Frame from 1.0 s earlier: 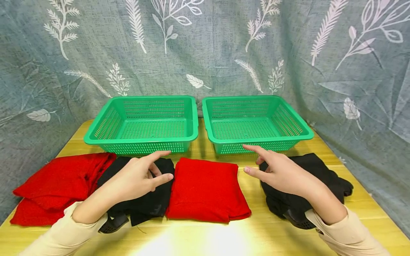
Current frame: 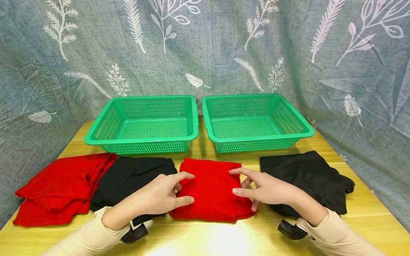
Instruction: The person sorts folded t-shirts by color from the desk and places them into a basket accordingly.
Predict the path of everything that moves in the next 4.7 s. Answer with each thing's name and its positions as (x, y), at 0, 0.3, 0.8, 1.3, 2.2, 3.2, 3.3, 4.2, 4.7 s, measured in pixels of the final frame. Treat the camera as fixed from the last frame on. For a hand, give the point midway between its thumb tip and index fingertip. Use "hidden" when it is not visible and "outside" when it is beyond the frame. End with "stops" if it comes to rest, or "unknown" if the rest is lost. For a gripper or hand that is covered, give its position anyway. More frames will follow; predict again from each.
neatly folded red t-shirt: (211, 191) (217, 192) (217, 192) (218, 192) (216, 191) (207, 184) (206, 183) (195, 169) (185, 156)
left hand: (199, 187) (205, 191) (202, 189) (208, 186) (213, 184) (202, 176) (200, 175) (189, 161) (178, 151)
right hand: (234, 180) (239, 182) (240, 181) (232, 183) (231, 184) (226, 174) (225, 173) (215, 158) (206, 146)

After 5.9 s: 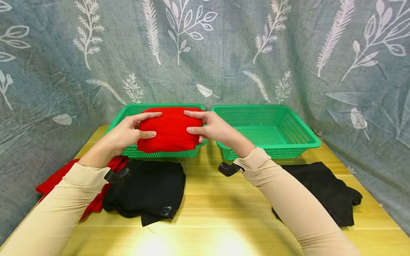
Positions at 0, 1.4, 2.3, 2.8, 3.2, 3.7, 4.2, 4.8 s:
left hand: (166, 123) (163, 121) (159, 126) (157, 127) (146, 124) (132, 127) (117, 141) (92, 172)
right hand: (191, 121) (182, 120) (189, 121) (186, 122) (179, 124) (165, 133) (147, 148) (121, 166)

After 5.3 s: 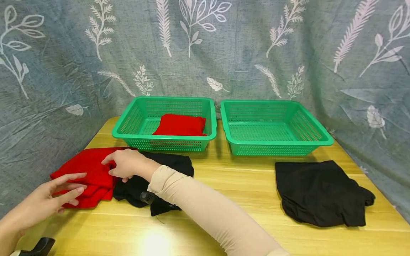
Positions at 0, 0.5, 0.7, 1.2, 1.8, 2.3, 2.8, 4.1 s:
loosely folded red t-shirt: (90, 176) (90, 176) (90, 176) (95, 176) (94, 178) (93, 179) (91, 180) (85, 166)
folded black t-shirt with small logo: (153, 181) (153, 181) (153, 181) (161, 187) (164, 188) stops
left hand: (94, 178) (94, 181) (94, 181) (94, 181) (87, 182) (88, 176) (85, 178) (81, 164)
right hand: (114, 167) (115, 173) (116, 175) (117, 180) (119, 163) (115, 169) (113, 167) (101, 157)

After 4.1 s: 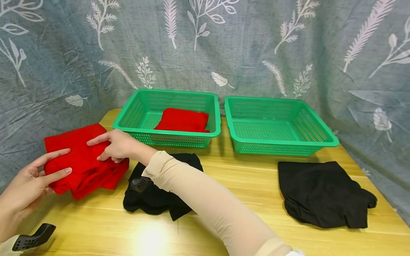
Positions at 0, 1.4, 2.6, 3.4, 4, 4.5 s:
loosely folded red t-shirt: (85, 161) (146, 121) (179, 104) (181, 113) (182, 117) (182, 117)
left hand: (81, 158) (138, 117) (174, 100) (174, 110) (168, 113) (167, 112)
right hand: (102, 152) (161, 114) (192, 103) (195, 112) (197, 114) (194, 116)

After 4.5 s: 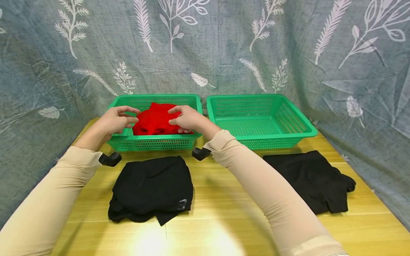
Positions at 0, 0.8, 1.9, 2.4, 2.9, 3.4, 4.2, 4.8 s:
folded black t-shirt with small logo: (153, 188) (153, 188) (153, 188) (158, 189) (176, 193) (193, 199) stops
left hand: (147, 116) (155, 135) (144, 177) (153, 185) (169, 190) (183, 196) (171, 182) (173, 183)
right hand: (175, 118) (172, 130) (181, 175) (187, 180) (204, 185) (220, 191) (227, 186) (222, 185)

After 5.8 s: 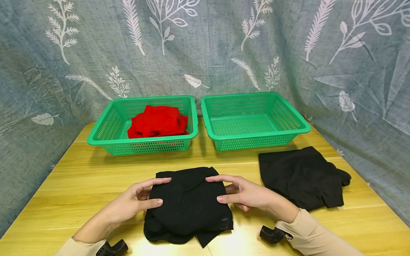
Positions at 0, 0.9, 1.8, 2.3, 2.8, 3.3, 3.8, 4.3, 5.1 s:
folded black t-shirt with small logo: (189, 204) (189, 204) (195, 187) (207, 165) (217, 153) (229, 135) (242, 120) (251, 111) (254, 110)
left hand: (173, 188) (174, 187) (179, 174) (191, 150) (202, 135) (210, 119) (224, 106) (234, 101) (238, 103)
right hand: (216, 188) (214, 184) (221, 171) (235, 150) (246, 137) (255, 118) (266, 104) (272, 96) (272, 97)

